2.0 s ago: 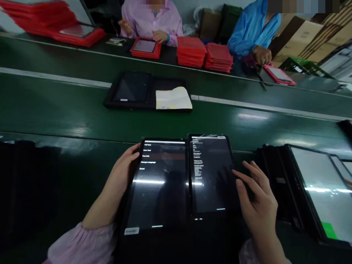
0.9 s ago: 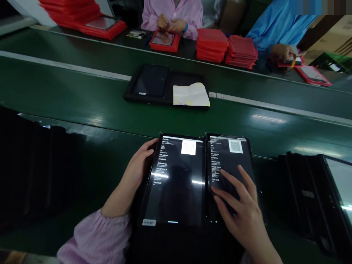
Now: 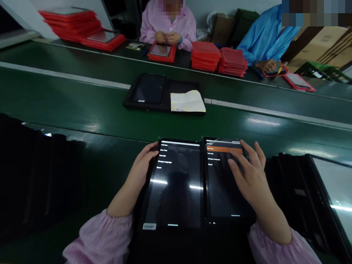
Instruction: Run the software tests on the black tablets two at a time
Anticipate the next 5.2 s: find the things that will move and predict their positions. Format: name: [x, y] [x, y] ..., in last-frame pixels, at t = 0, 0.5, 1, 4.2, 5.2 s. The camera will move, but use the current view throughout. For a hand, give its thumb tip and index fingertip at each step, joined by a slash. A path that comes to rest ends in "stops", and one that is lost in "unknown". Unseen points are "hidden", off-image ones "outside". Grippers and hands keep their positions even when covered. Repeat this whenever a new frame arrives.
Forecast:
black tablet with barcode sticker: hidden hidden hidden [162, 199] [179, 188]
black tablet with barcode sticker: hidden hidden hidden [262, 203] [237, 190]
left hand: [160, 149]/[159, 143] [162, 148]/[161, 141] [160, 151]/[159, 144] [142, 181]/[141, 173] [206, 146]/[200, 140]
right hand: [229, 160]/[224, 150] [243, 182]/[232, 172] [233, 181]/[223, 169] [307, 207]/[283, 178] [253, 164]/[251, 150]

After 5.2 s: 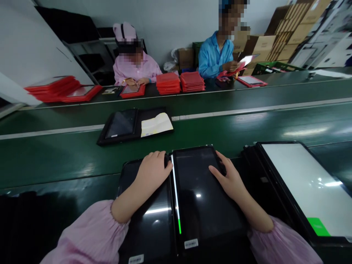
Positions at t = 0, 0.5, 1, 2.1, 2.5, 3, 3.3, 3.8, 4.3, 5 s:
black tablet with barcode sticker: [146, 211] [147, 211] hidden [135, 198] stops
black tablet with barcode sticker: [205, 195] [205, 197] [202, 194] [196, 186] stops
right hand: [209, 164]/[212, 151] [213, 164]/[212, 152] [225, 175]/[213, 162] [196, 197]/[189, 181] [208, 185]/[205, 185] [209, 198]/[201, 194] [200, 201]/[188, 194] [204, 226]/[197, 231] [215, 221]/[201, 220] [202, 221]/[195, 229]

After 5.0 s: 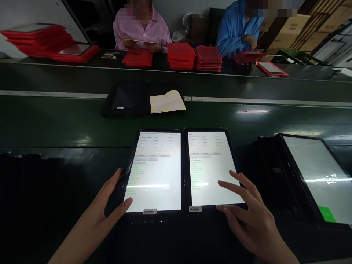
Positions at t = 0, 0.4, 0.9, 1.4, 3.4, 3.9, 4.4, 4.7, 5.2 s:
left hand: [129, 188]/[117, 168] [140, 199]/[121, 167] [125, 190]/[115, 168] [126, 195]/[121, 170] unknown
right hand: [226, 201]/[217, 206] [228, 197]/[216, 195] [213, 207]/[202, 203] [218, 202]/[206, 201] [234, 156]/[223, 153] [206, 174]/[198, 170] [233, 158]/[225, 157] [226, 158]/[219, 157] [196, 161]/[189, 156]

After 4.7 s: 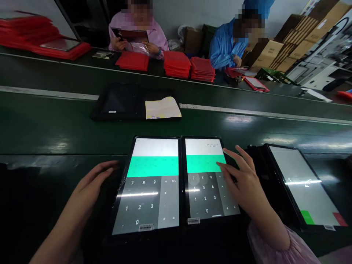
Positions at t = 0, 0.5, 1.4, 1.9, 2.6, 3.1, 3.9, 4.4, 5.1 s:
left hand: [113, 165]/[118, 163] [114, 165]/[119, 157] [129, 174]/[130, 175] [132, 176]/[121, 190] [124, 162]/[127, 159] [130, 145]/[131, 148] [134, 145]/[134, 151] [126, 145]/[129, 148] [128, 146]/[131, 150]
right hand: [223, 167]/[216, 166] [197, 171]/[189, 165] [166, 172]/[161, 169] [172, 170]/[165, 163] [166, 172]/[160, 166] [201, 160]/[198, 152] [187, 175]/[180, 170] [176, 184]/[169, 182] [169, 177]/[165, 171]

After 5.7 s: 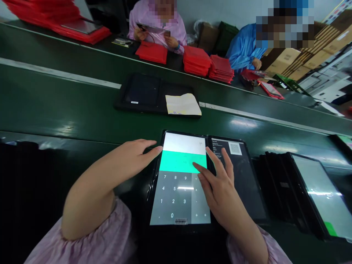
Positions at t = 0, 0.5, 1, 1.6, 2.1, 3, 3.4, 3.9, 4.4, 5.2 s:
left hand: [163, 143]/[156, 143] [168, 169]/[163, 169] [162, 167]/[150, 154] [156, 149]/[143, 145] [163, 143]/[152, 139] [158, 143]/[148, 139] [157, 142]/[149, 139] [157, 143]/[148, 139] [159, 144]/[145, 140] [164, 143]/[147, 142]
right hand: [203, 173]/[192, 164] [183, 190]/[171, 180] [199, 173]/[188, 164] [218, 172]/[205, 163] [237, 179]/[235, 187] [213, 183]/[203, 180] [205, 175]/[199, 165] [208, 174]/[200, 163] [263, 179]/[257, 167] [272, 181]/[267, 166]

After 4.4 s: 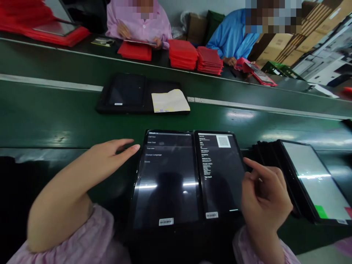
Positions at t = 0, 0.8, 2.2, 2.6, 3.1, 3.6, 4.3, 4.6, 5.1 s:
left hand: [138, 144]/[128, 142] [144, 143]/[132, 143] [145, 143]/[137, 141] [150, 140]/[145, 139] [143, 139]/[137, 139] [143, 139]/[137, 138] [144, 140]/[136, 139] [145, 141]/[140, 140] [151, 144]/[148, 146]
right hand: [246, 170]/[238, 158] [258, 171]/[250, 156] [256, 170]/[266, 154] [256, 169]/[264, 153] [255, 170]/[249, 157] [253, 170]/[264, 155] [254, 171]/[261, 153] [255, 172]/[254, 154] [248, 171]/[238, 158]

